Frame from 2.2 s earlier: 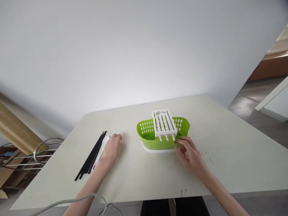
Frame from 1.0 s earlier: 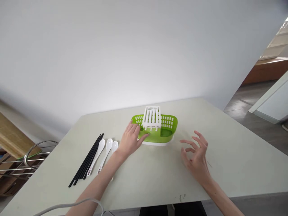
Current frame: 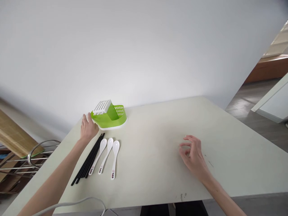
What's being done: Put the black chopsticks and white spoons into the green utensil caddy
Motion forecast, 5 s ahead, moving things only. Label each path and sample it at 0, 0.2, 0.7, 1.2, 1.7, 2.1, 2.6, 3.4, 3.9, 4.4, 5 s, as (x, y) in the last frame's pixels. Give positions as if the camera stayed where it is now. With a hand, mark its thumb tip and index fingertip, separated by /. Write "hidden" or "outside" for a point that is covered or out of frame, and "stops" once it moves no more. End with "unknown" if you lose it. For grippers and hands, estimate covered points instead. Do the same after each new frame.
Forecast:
green utensil caddy: (108, 116) (108, 116) (108, 116) (108, 116) (108, 116) (108, 116) (108, 116) (108, 116) (108, 116) (111, 115) (151, 125)
left hand: (97, 124)/(90, 114) (108, 128)/(100, 118) (139, 167)/(142, 172) (140, 168)/(146, 172) (140, 169)/(146, 172) (140, 169)/(147, 172) (140, 169)/(147, 173) (142, 166)/(145, 165) (131, 138)/(128, 128) (126, 130)/(125, 121) (158, 150)/(162, 143)
right hand: (181, 147)/(183, 140) (180, 147)/(180, 143) (178, 151)/(177, 154) (179, 152)/(178, 156) (179, 153)/(177, 156) (179, 154)/(177, 156) (179, 154)/(178, 157) (178, 153)/(177, 156) (178, 152)/(176, 156) stops

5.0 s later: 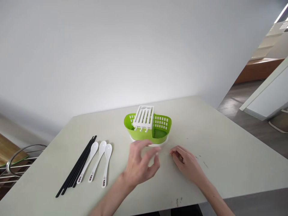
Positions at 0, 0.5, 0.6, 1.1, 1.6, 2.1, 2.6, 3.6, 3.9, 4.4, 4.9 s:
green utensil caddy: (147, 127) (151, 130) (151, 132) (151, 132) (147, 122) stops
three white spoons: (98, 161) (98, 161) (98, 161) (98, 161) (98, 161) (98, 161) (102, 162) (132, 162) (155, 159) (168, 161) (168, 162)
pair of black chopsticks: (75, 166) (75, 166) (75, 166) (75, 166) (75, 166) (75, 166) (75, 166) (75, 166) (75, 166) (75, 166) (82, 157)
pair of black chopsticks: (78, 166) (78, 166) (78, 166) (78, 166) (78, 166) (78, 166) (78, 166) (78, 166) (78, 166) (78, 166) (84, 157)
pair of black chopsticks: (82, 163) (82, 163) (82, 163) (82, 163) (82, 163) (82, 163) (82, 163) (82, 163) (82, 163) (82, 163) (86, 157)
left hand: (154, 154)/(159, 146) (138, 139)/(137, 132) (140, 143)/(138, 135) (146, 151)/(137, 135) (145, 132)/(133, 122) (110, 155)/(109, 139) (109, 168)/(109, 148) (139, 165)/(135, 147) (161, 163)/(158, 144) (176, 171)/(167, 145) (91, 155)/(84, 144)
right hand: (174, 154)/(171, 157) (174, 155)/(172, 157) (175, 155)/(172, 157) (175, 156)/(171, 151) (173, 154)/(170, 155) (173, 155)/(170, 157) (174, 156)/(171, 158) (174, 155)/(170, 155) (175, 152)/(173, 147) stops

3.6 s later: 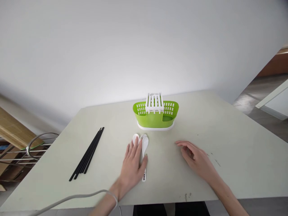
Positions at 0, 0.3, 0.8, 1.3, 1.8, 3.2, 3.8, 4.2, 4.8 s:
three white spoons: (140, 153) (163, 152) (177, 154) stops
pair of black chopsticks: (86, 154) (86, 154) (86, 154) (90, 146) (97, 154) (142, 167) stops
pair of black chopsticks: (88, 154) (88, 154) (88, 154) (92, 146) (100, 154) (144, 165) stops
pair of black chopsticks: (91, 152) (91, 152) (91, 152) (94, 146) (103, 153) (148, 164) stops
left hand: (145, 157)/(142, 139) (168, 156)/(166, 137) (184, 165)/(177, 139) (98, 145)/(91, 134) (106, 151)/(107, 137) (129, 126)/(131, 126) (141, 140)/(137, 142) (145, 143)/(139, 144) (144, 142)/(139, 144)
right hand: (182, 149)/(178, 149) (184, 146)/(181, 141) (184, 145)/(182, 141) (185, 147)/(182, 142) (185, 147)/(183, 142) (186, 146)/(183, 144) stops

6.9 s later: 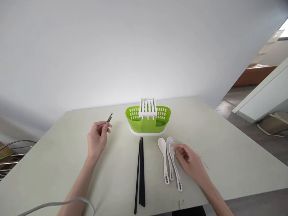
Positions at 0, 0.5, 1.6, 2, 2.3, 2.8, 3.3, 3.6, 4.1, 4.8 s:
pair of black chopsticks: (104, 127) (96, 135) (107, 142) (106, 142) (107, 141) (103, 141) (99, 103) (117, 104) (106, 123) (135, 142)
left hand: (108, 124)/(107, 124) (81, 124)/(94, 129) (100, 134)/(107, 142) (96, 134)/(105, 142) (100, 134)/(108, 142) (103, 132)/(108, 136) (90, 91)/(100, 101) (112, 95)/(117, 103) (92, 103)/(99, 117) (128, 128)/(134, 130)
right hand: (177, 151)/(175, 150) (176, 151)/(174, 150) (175, 151)/(172, 150) (175, 151)/(171, 150) (175, 151)/(171, 150) (175, 152)/(172, 151) (174, 152)/(171, 151) (175, 150)/(171, 150) (166, 146)/(158, 144) (151, 156)/(149, 168)

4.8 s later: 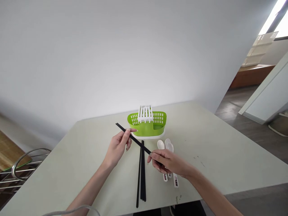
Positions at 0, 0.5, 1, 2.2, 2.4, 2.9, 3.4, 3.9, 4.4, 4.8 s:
pair of black chopsticks: (136, 141) (120, 127) (108, 112) (127, 117) stops
pair of black chopsticks: (140, 173) (140, 173) (140, 173) (140, 173) (140, 173) (140, 173) (139, 173) (137, 175) (120, 164) (117, 161)
left hand: (130, 130)/(135, 133) (102, 116)/(107, 122) (93, 103)/(98, 108) (127, 112)/(124, 113) (126, 121)/(121, 122) (141, 148)/(137, 148) (141, 152)/(138, 153) (135, 156)/(134, 155) (123, 160)/(124, 166) (124, 154)/(124, 155)
right hand: (150, 153)/(150, 165) (162, 142)/(157, 145) (180, 136)/(178, 138) (172, 143)/(172, 146) (172, 143)/(172, 146) (172, 143)/(172, 147) (172, 144)/(172, 147) (172, 144)/(172, 147) (172, 144)/(172, 148) (173, 142)/(173, 146)

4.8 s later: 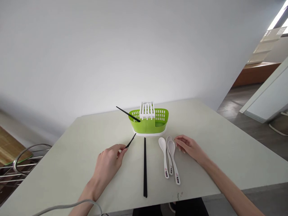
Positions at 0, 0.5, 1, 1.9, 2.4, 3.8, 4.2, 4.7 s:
pair of black chopsticks: (118, 156) (127, 141) (126, 152) (134, 163) (98, 114) (125, 113) stops
left hand: (125, 149)/(126, 151) (122, 132)/(126, 137) (113, 137)/(119, 135) (113, 142)/(118, 146) (77, 105)/(80, 107) (120, 106)/(119, 110) (126, 106)/(125, 109) (127, 113)/(126, 113)
right hand: (176, 139)/(175, 142) (143, 181)/(137, 154) (143, 169)/(142, 184) (154, 182)/(147, 187) (187, 147)/(179, 148) (182, 154)/(177, 155) stops

